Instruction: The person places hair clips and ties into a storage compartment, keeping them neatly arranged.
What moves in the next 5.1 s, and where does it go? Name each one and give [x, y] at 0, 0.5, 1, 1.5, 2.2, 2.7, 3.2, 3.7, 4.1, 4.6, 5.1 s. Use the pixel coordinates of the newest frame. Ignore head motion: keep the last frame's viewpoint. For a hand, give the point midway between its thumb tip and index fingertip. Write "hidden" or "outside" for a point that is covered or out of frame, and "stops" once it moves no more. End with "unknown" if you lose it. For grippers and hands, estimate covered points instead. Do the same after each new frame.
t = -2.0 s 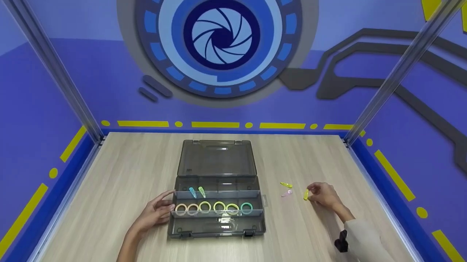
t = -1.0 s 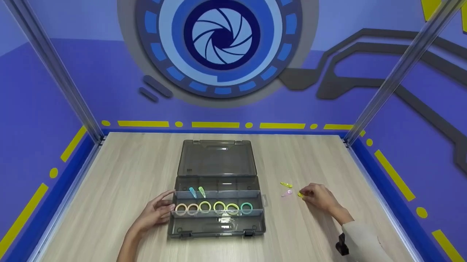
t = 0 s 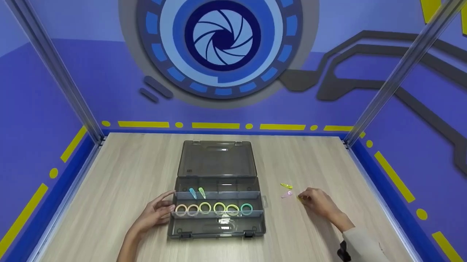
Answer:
yellow snap hair clip: [298, 198] [300, 198] [291, 194] [275, 186] [252, 178] [236, 171] [223, 176] [216, 185] [214, 187] stops
right hand: [303, 201] [302, 200] [294, 197] [277, 188] [255, 180] [239, 174] [227, 179] [220, 187] stops

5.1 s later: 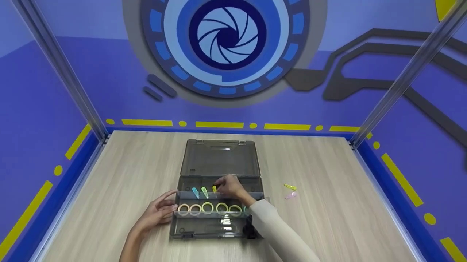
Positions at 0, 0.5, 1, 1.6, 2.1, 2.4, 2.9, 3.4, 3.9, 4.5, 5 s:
right hand: [221, 190] [222, 187] [237, 181] [280, 173] [297, 184] [298, 192] [293, 190] [293, 190] [297, 189] [298, 191] [293, 188]

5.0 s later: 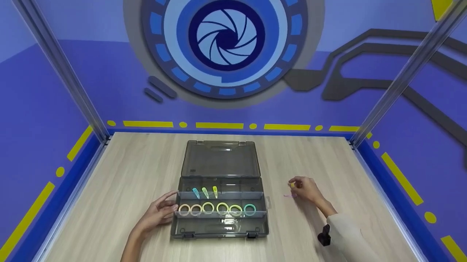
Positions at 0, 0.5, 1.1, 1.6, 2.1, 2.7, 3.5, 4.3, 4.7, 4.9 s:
yellow snap hair clip: [293, 185] [287, 179] [266, 175] [247, 179] [236, 180] [229, 186] [227, 189] [225, 191] stops
right hand: [293, 188] [289, 181] [268, 177] [249, 181] [238, 182] [232, 188] [232, 190] [232, 191] [234, 189] [238, 185]

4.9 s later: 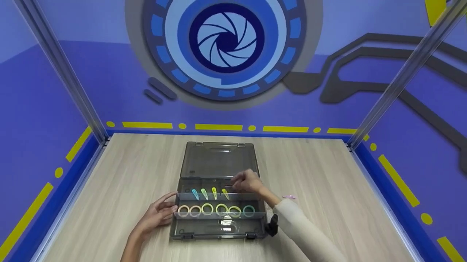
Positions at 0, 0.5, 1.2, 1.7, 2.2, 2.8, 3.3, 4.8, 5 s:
pink snap hair clip: [290, 196] [290, 196] [290, 196] [290, 196] [288, 197] [289, 197] [285, 199] [282, 191] [280, 184]
right hand: [237, 186] [265, 180] [286, 192] [292, 198] [293, 200] [295, 196] [288, 200] [286, 191] [284, 187]

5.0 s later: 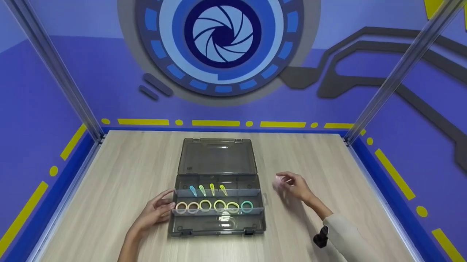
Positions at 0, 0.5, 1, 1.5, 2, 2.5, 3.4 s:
pink snap hair clip: [277, 180] [269, 173] [256, 170] [245, 169] [237, 176] [233, 184] [232, 187]
right hand: [281, 182] [272, 175] [258, 172] [249, 172] [241, 179] [239, 186] [238, 188]

